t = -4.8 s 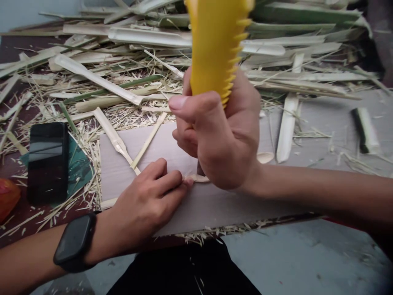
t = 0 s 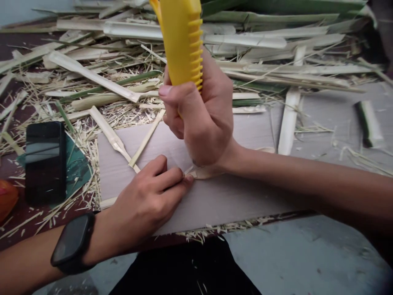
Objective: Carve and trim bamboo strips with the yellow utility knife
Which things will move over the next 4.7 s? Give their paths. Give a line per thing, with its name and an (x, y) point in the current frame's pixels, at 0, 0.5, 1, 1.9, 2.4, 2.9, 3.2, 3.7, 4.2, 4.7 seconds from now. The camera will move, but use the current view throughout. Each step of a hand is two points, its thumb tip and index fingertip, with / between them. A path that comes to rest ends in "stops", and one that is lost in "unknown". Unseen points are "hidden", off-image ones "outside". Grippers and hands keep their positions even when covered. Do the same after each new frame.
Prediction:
yellow utility knife: (184, 61) (169, 84) (178, 67) (174, 73) (175, 76) (195, 61) (197, 60) (184, 69) (181, 77) (181, 77)
thin flat bamboo offcut: hidden hidden hidden hidden hidden (186, 172) (157, 169) (120, 185) stops
left hand: (186, 191)/(195, 181) (184, 190)/(194, 180) (184, 191)/(194, 180) (184, 192)/(194, 182) (184, 191)/(194, 183) (180, 188)/(190, 181) (168, 172)/(177, 166) (178, 188)/(187, 179) (184, 191)/(195, 176) (185, 190)/(196, 175)
right hand: (156, 84)/(173, 92) (146, 105)/(165, 108) (151, 92)/(169, 96) (150, 97)/(168, 103) (151, 104)/(172, 108) (165, 58)/(184, 81) (169, 47)/(186, 79) (160, 77)/(170, 91) (158, 82)/(172, 100) (161, 87)/(172, 101)

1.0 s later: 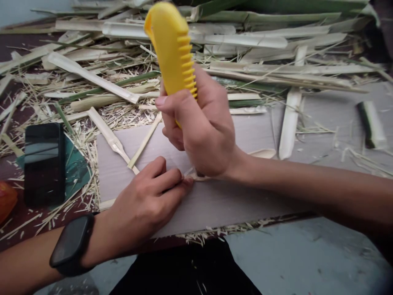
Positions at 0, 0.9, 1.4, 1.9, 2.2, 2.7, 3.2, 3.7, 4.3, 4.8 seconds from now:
yellow utility knife: (177, 70) (172, 75) (174, 78) (193, 63) (196, 62) (183, 71) (180, 79) (180, 79) (183, 74) (184, 74)
thin flat bamboo offcut: hidden hidden hidden (186, 174) (156, 170) (119, 186) (119, 186) (119, 186) (122, 179) (115, 186)
left hand: (184, 193)/(194, 182) (184, 194)/(194, 183) (184, 193)/(193, 185) (179, 189)/(190, 182) (168, 174)/(177, 167) (178, 190)/(186, 181) (184, 193)/(195, 178) (185, 192)/(196, 177) (182, 193)/(195, 178) (173, 184)/(189, 174)
right hand: (150, 94)/(168, 99) (148, 100)/(167, 105) (149, 107)/(171, 110) (164, 61)/(183, 83) (168, 49)/(185, 81) (158, 79)/(169, 93) (156, 84)/(171, 102) (160, 89)/(171, 103) (151, 89)/(175, 104) (158, 84)/(172, 99)

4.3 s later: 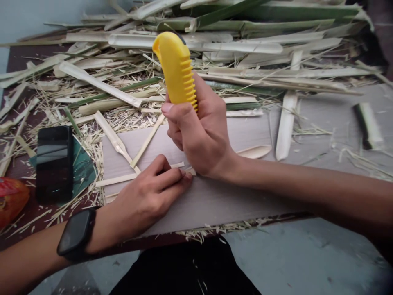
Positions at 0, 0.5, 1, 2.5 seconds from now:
thin flat bamboo offcut: (126, 178) (119, 184) (109, 186) (118, 184)
left hand: (182, 191)/(194, 177) (173, 183)/(188, 173) (168, 174)/(179, 163) (182, 187)/(195, 174)
right hand: (152, 96)/(174, 109) (159, 92)/(171, 104) (158, 93)/(173, 104) (161, 96)/(177, 104)

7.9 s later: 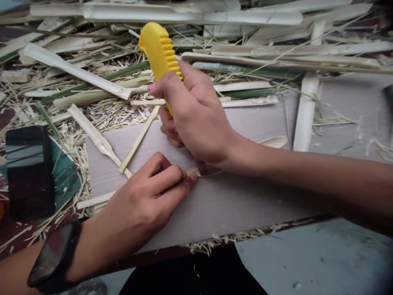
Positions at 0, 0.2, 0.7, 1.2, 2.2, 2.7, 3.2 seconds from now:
yellow utility knife: (165, 63) (164, 63) (177, 28) (179, 51) (180, 54) hidden (190, 38)

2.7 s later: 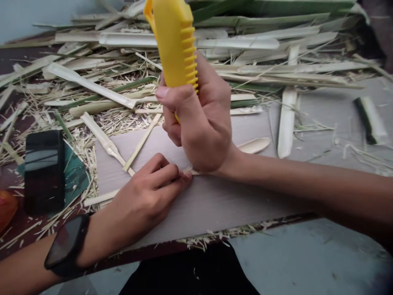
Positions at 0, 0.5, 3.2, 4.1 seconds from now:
yellow utility knife: (178, 64) (182, 68) (169, 62) (172, 76)
right hand: (158, 83)/(168, 90) (163, 91)/(170, 98) (152, 64)/(154, 72) (151, 89)/(166, 102)

